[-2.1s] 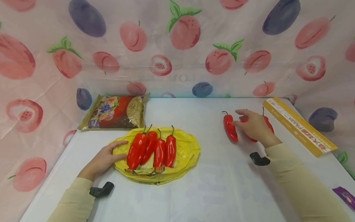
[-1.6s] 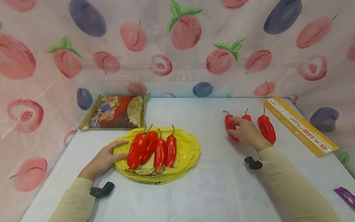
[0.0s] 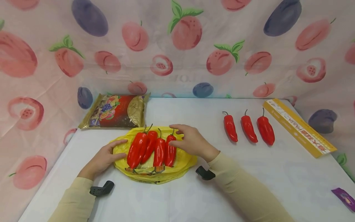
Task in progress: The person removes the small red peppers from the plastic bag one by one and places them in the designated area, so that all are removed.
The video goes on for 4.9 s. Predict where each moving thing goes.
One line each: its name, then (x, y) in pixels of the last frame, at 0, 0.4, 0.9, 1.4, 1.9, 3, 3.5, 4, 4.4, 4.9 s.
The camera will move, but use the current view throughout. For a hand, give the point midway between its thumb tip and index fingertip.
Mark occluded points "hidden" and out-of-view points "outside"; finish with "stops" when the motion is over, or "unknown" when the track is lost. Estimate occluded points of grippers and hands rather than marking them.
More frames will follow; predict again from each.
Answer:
red pepper: (138, 150) (138, 150) (138, 152) (137, 152) (137, 152) (139, 153) (142, 148) (151, 140) (170, 129) (186, 126)
right hand: (170, 135) (150, 139) (142, 141) (139, 142) (139, 141) (135, 143) (137, 136) (152, 124) (170, 117) (184, 115)

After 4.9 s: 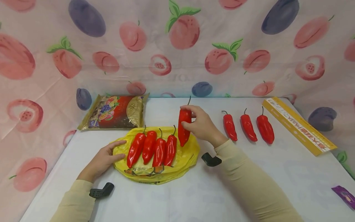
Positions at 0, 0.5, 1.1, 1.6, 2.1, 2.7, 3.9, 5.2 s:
red pepper: (185, 126) (203, 123) (210, 127) stops
right hand: (183, 115) (201, 112) (209, 116) (209, 117) (210, 118) (210, 117) (178, 134) (166, 146)

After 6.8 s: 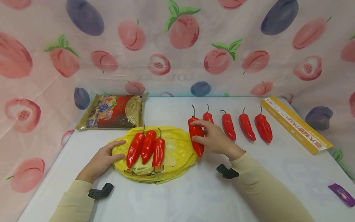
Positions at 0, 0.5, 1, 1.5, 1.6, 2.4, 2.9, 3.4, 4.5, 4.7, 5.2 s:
red pepper: (196, 136) (221, 134) (244, 136) (262, 144) (264, 146) (269, 154) (268, 154) (267, 152) (265, 149) stops
right hand: (193, 131) (217, 129) (240, 131) (258, 137) (260, 138) (266, 148) (266, 148) (267, 147) (267, 144) stops

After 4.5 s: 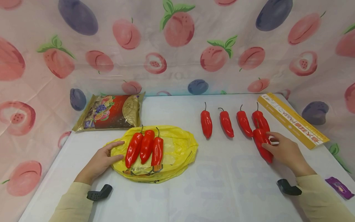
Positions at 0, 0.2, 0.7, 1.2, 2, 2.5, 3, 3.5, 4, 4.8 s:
red pepper: (157, 151) (157, 151) (157, 151) (157, 151) (157, 151) (157, 151) (157, 152) (159, 151) (164, 149) (178, 133)
right hand: (265, 141) (266, 142) (265, 140) (255, 129) (195, 134) (169, 142) (155, 146) (155, 148) (160, 146) (177, 128)

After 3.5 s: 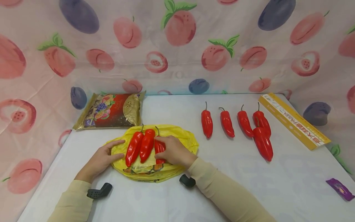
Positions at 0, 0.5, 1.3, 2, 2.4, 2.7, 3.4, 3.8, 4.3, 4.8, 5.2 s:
red pepper: (160, 150) (164, 149) (179, 133) (201, 129) (219, 129) (229, 130) (243, 134) (243, 136) (242, 137) stops
right hand: (155, 147) (160, 145) (177, 128) (200, 124) (219, 124) (229, 126) (243, 129) (244, 131) (243, 132) stops

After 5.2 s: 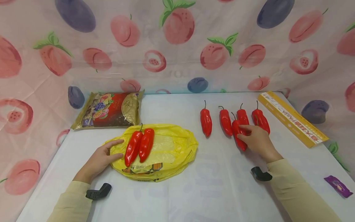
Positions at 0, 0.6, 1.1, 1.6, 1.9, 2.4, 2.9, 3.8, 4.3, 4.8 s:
stemless red pepper: (146, 145) (146, 145) (146, 145) (146, 145) (146, 145) (146, 145) (146, 145) (150, 146) (158, 145) (167, 144)
right hand: (239, 131) (239, 132) (242, 129) (213, 129) (185, 134) (152, 142) (143, 143) (146, 145) (154, 146) (163, 144)

